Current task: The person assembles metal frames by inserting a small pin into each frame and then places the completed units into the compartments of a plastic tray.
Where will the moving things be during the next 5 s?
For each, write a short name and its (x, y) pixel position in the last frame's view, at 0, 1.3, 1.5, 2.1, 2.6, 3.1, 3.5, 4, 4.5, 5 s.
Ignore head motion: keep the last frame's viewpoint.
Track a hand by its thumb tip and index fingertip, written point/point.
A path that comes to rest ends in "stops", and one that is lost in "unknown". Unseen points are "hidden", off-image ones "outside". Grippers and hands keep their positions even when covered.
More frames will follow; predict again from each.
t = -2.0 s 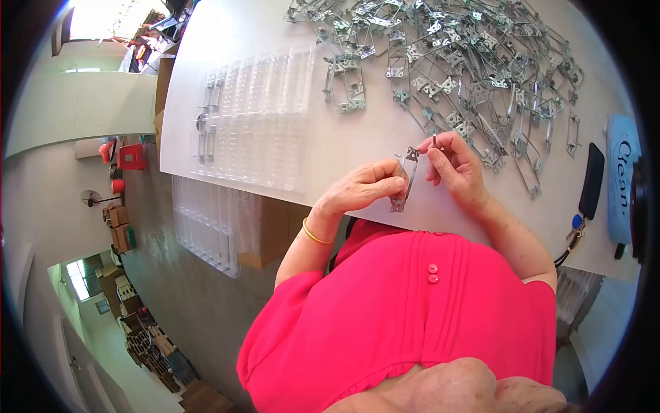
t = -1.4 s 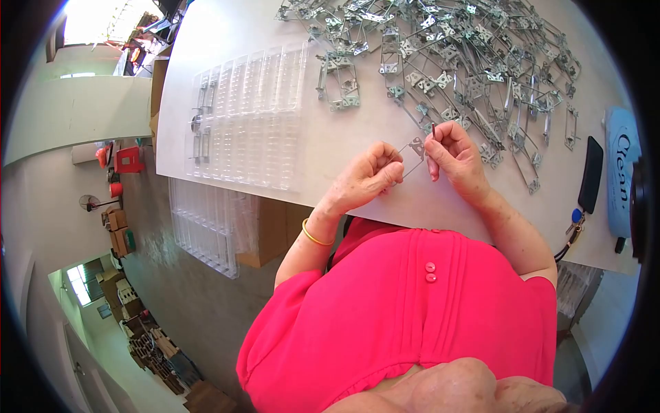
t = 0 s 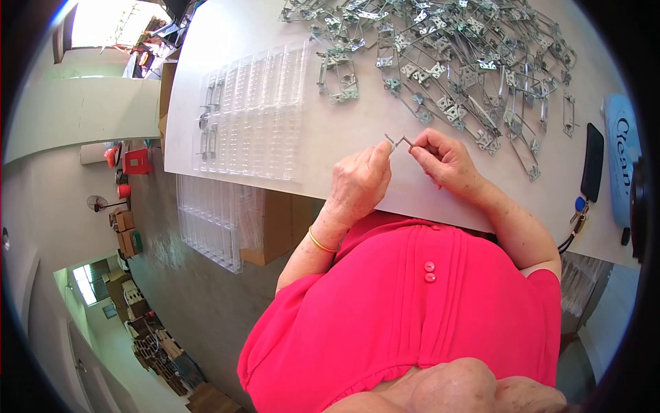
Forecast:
rectangular metal frame: (388, 153) (389, 154) (390, 153) (389, 149) (400, 156) (416, 183) (397, 160) (402, 159) (402, 164) (401, 136)
thin metal pin: (409, 144) (427, 140) (424, 141) (414, 138) (413, 141) (433, 167) (419, 146) (410, 149) (415, 140) (434, 117)
left hand: (386, 162)/(389, 149) (400, 167)/(394, 154) (402, 168)/(394, 155) (393, 162)/(386, 148) (401, 166)/(399, 158) (410, 189)/(410, 182) (401, 175)/(395, 165) (401, 168)/(399, 159) (400, 180)/(397, 169) (397, 164)/(394, 118)
right hand: (416, 152)/(417, 155) (432, 139)/(433, 135) (426, 146)/(429, 141) (425, 144)/(426, 143) (425, 137)/(420, 141) (425, 146)/(425, 154) (432, 144)/(434, 139) (418, 156)/(423, 154) (422, 148)/(425, 144) (440, 125)/(443, 125)

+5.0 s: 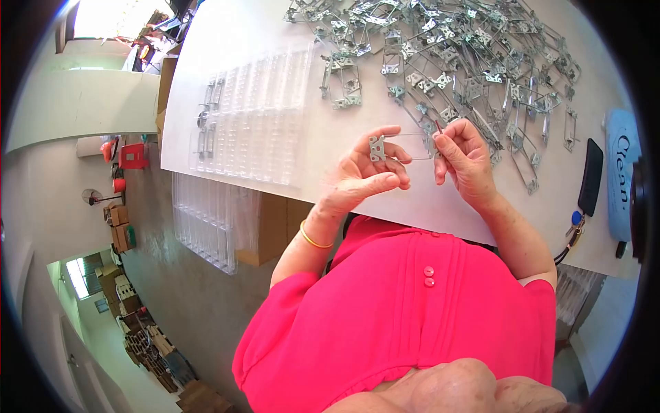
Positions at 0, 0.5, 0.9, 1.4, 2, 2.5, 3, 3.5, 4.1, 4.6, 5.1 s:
rectangular metal frame: (404, 148) (372, 160) (395, 159) (397, 169) (405, 187) (401, 177) (401, 171) (403, 169) (413, 186) (399, 172) (401, 170)
thin metal pin: (438, 129) (426, 140) (415, 154) (412, 160) (426, 181) (429, 156) (419, 159) (411, 161) (417, 161) (423, 161) (417, 166)
left hand: (400, 177)/(399, 129) (375, 148)/(391, 152) (396, 158)/(404, 167) (398, 173)/(395, 167) (410, 193)/(405, 196) (405, 177)/(407, 191) (406, 175)/(407, 182) (403, 176)/(398, 173) (397, 196)/(401, 190) (404, 173)/(408, 185) (407, 174)/(405, 176)
right hand: (444, 138)/(447, 137) (435, 148)/(431, 151) (426, 161)/(421, 165) (422, 166)/(421, 169) (422, 167)/(425, 180) (440, 149)/(439, 150) (430, 164)/(433, 162) (423, 160)/(422, 174) (419, 172)/(423, 178) (437, 153)/(436, 153) (421, 172)/(428, 166)

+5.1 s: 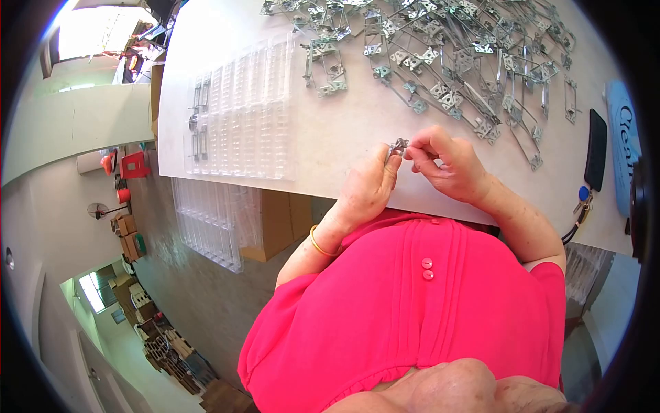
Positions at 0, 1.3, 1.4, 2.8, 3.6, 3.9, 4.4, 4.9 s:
rectangular metal frame: (393, 154) (385, 159) (384, 158) (192, 161) (200, 151) (203, 149) (208, 149) (209, 150)
thin metal pin: (408, 148) (407, 132) (406, 132) (410, 126) stops
left hand: (398, 157)/(398, 160) (361, 168)/(358, 161) (370, 180)/(367, 171) (201, 168)/(202, 168) (204, 155)/(204, 154) (209, 154)/(209, 152) stops
right hand: (413, 154)/(420, 147) (417, 144)/(420, 145) (417, 143)/(419, 145) (418, 132)/(419, 135) unknown

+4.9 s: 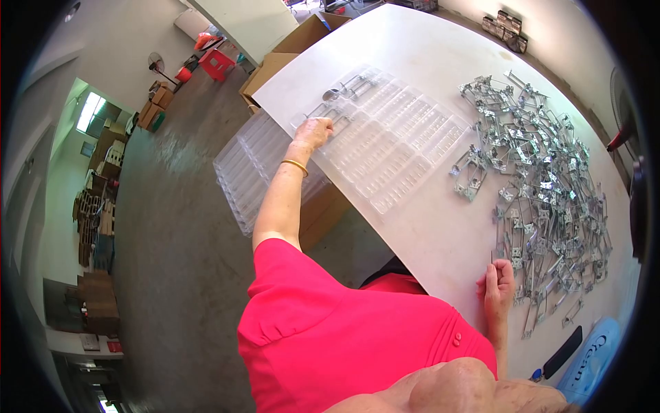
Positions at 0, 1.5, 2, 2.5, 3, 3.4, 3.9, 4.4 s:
thin metal pin: (491, 258) (490, 262) (490, 260) (487, 262) (497, 260) (512, 256) (506, 260) (501, 260)
rectangular metal frame: (462, 161) (477, 148) (505, 179) (472, 210) (472, 205) (480, 262) (481, 267) (475, 253)
rectangular metal frame: (472, 176) (472, 176) (489, 223) (506, 224) stops
left hand: (332, 133)/(331, 130) (468, 168)/(461, 166) (498, 181)/(493, 179) (469, 213)/(466, 216) (468, 205)/(467, 209) (472, 253)/(470, 261) (483, 266)/(481, 270) (479, 246)/(478, 261)
right hand: (493, 266)/(492, 267) (490, 271)/(490, 273) (491, 271)/(491, 273) (488, 273)/(488, 273) (497, 270)/(496, 268) (509, 267)/(508, 264) (501, 269)/(504, 267) (502, 270)/(497, 269)

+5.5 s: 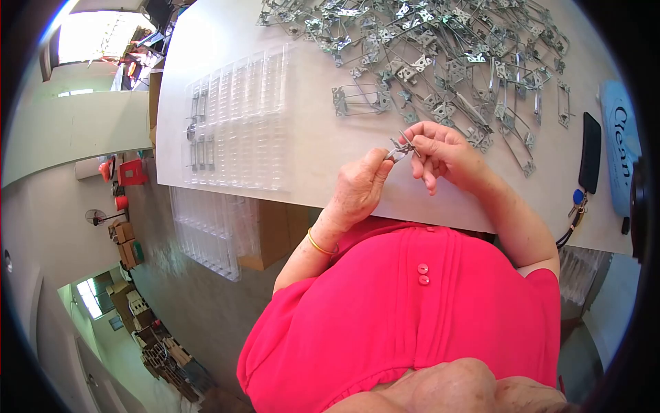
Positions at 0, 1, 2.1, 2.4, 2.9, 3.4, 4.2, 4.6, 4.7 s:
thin metal pin: (408, 142) (408, 144) (419, 151) (410, 167) (408, 147) (401, 148) (426, 121) (414, 133) (411, 137)
rectangular metal frame: (397, 155) (392, 160) (398, 163) (402, 174) (388, 161) (395, 157) (393, 147) (383, 142) (380, 143)
left hand: (391, 164)/(389, 159) (384, 162)/(390, 177) (391, 172)/(386, 170) (395, 181)/(390, 179) (383, 162)/(388, 176) (394, 167)/(388, 164) (386, 173)/(374, 122) (379, 152)/(392, 120) (374, 150)/(388, 124)
right hand: (418, 137)/(408, 141) (426, 144)/(426, 141) (413, 150)/(413, 152) (412, 155)/(418, 164) (423, 145)/(425, 139) (413, 154)/(420, 160) (428, 137)/(431, 132) (422, 139)/(422, 138) (418, 141)/(419, 141)

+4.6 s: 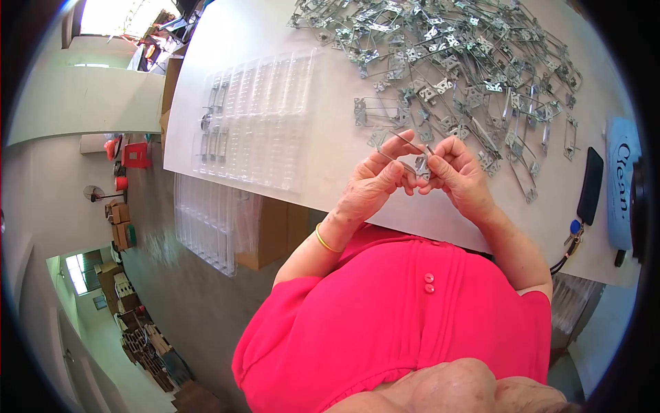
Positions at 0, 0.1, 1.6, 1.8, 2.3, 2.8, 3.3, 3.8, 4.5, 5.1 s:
thin metal pin: (430, 151) (427, 154) (438, 180) (444, 156) (425, 163) (420, 163) (418, 166) (440, 168) (420, 169) (431, 163)
rectangular metal frame: (401, 155) (399, 156) (420, 201) (411, 183) (407, 172) (402, 166) (410, 176) (414, 185) (411, 171) (406, 182)
left hand: (397, 164)/(412, 136) (393, 162)/(408, 139) (417, 207)/(417, 200) (413, 187)/(414, 195) (410, 176)/(412, 186) (404, 176)/(402, 171) (409, 185)/(403, 181) (415, 194)/(408, 194) (409, 180)/(404, 175) (413, 192)/(406, 179)
right hand: (437, 157)/(437, 157) (434, 159)/(434, 159) (434, 160)/(433, 172) (447, 146)/(446, 153) (435, 170)/(440, 166) (431, 168)/(434, 178) (427, 168)/(427, 174) (441, 156)/(441, 159) (424, 179)/(432, 191) (428, 171)/(424, 173)

